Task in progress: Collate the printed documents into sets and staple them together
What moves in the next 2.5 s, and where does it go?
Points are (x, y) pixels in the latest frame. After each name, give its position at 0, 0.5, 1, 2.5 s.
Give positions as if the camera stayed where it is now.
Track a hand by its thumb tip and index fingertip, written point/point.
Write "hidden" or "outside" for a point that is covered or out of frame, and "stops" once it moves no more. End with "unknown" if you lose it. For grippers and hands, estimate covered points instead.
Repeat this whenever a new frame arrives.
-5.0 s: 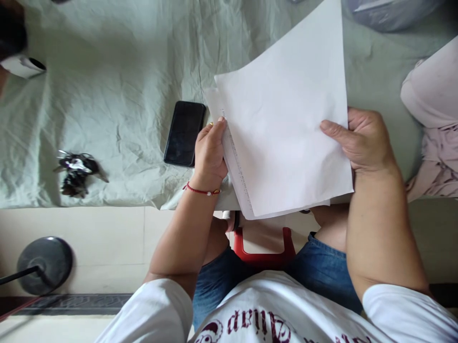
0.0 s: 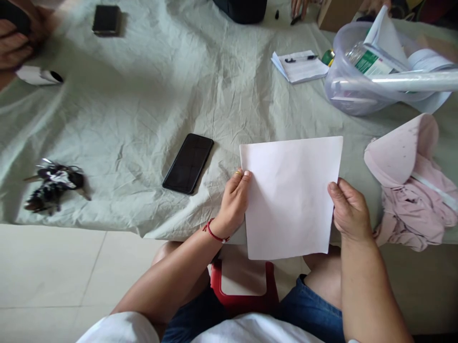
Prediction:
stack of printed white paper sheets: (290, 197) (289, 199) (289, 207) (314, 224)
left hand: (249, 170)/(252, 174) (251, 169)/(254, 180) (262, 172)/(253, 186) (276, 203)/(276, 207)
right hand: (328, 185)/(328, 197) (329, 180)/(330, 193) (331, 178)/(329, 182) (340, 200)/(341, 203)

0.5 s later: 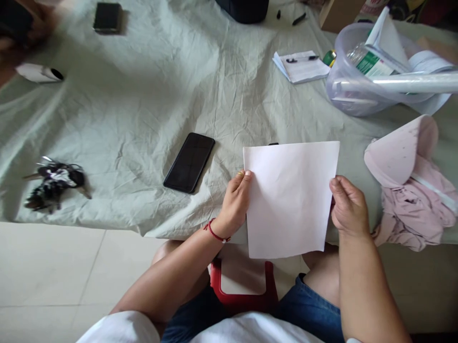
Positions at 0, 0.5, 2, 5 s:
stack of printed white paper sheets: (290, 199) (290, 207) (314, 223) (301, 223)
left hand: (252, 169)/(254, 180) (263, 171)/(254, 186) (277, 203)/(277, 206) (283, 139)/(277, 135)
right hand: (329, 180)/(330, 193) (331, 178)/(330, 182) (340, 200)/(341, 203) (325, 202)/(326, 206)

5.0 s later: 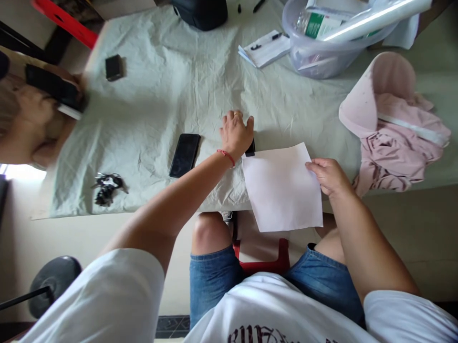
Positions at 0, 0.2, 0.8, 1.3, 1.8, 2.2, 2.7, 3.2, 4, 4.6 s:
stack of printed white paper sheets: (283, 188) (284, 187) (285, 189) (281, 186) (270, 151) (253, 145) (254, 140) (257, 144) (258, 151) (262, 145)
left hand: (251, 119)/(248, 117) (257, 121)/(255, 120) (260, 120)/(256, 119) (240, 112)/(242, 122) (239, 142)/(250, 152) (233, 145)/(236, 154) (226, 145)/(228, 154) (218, 137)/(220, 147) (222, 141)/(225, 143) (217, 139)/(206, 134)
right hand: (301, 164)/(304, 169) (301, 164)/(304, 168) (298, 164)/(306, 168) (303, 165)/(304, 168) (297, 130)/(305, 139) (280, 121)/(287, 131) (270, 126)/(280, 124) (273, 130)/(283, 123) (279, 133)/(285, 122) (287, 130)/(294, 118)

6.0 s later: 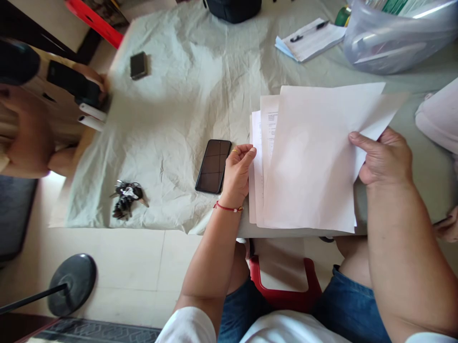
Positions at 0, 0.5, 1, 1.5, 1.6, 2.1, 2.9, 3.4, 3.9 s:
stack of printed white paper sheets: (313, 157) (315, 157) (321, 152) (323, 145) (324, 146) (324, 147) (316, 153) (311, 158) (302, 164)
left hand: (258, 146)/(251, 149) (257, 144)/(249, 155) (259, 147)/(243, 138) (261, 149)/(256, 148) (260, 149)/(257, 149) (260, 151)/(258, 150) (261, 148)/(262, 152) (266, 150)/(260, 156) (264, 148)/(248, 157)
right hand: (343, 137)/(356, 122) (350, 138)/(359, 124) (360, 134)/(368, 120) (373, 134)/(384, 119) (373, 134)/(384, 118) (370, 134)/(377, 121) (351, 135)/(357, 124) (346, 135)/(352, 127) (333, 144)/(341, 130)

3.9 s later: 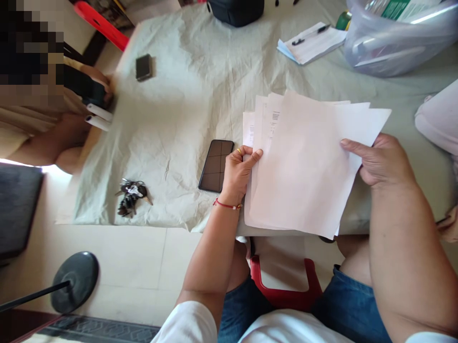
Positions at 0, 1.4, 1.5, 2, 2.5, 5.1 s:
stack of printed white paper sheets: (304, 164) (312, 165) (313, 164) (311, 162) (308, 164) (298, 164)
right hand: (335, 145)/(343, 131) (342, 138)/(349, 128) stops

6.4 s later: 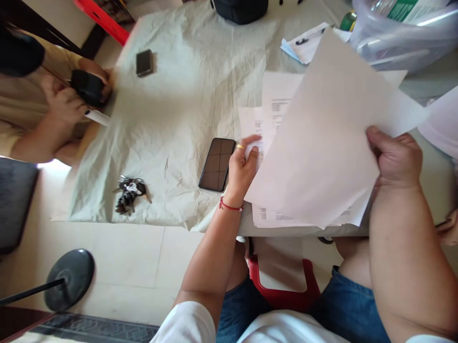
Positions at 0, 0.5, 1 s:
stack of printed white paper sheets: (326, 143) (311, 159) (316, 163)
left hand: (264, 144)/(257, 140) (264, 143)/(259, 153) (257, 141)/(253, 154)
right hand: (364, 131)/(369, 124) (346, 137)/(352, 129) (360, 141)/(362, 133)

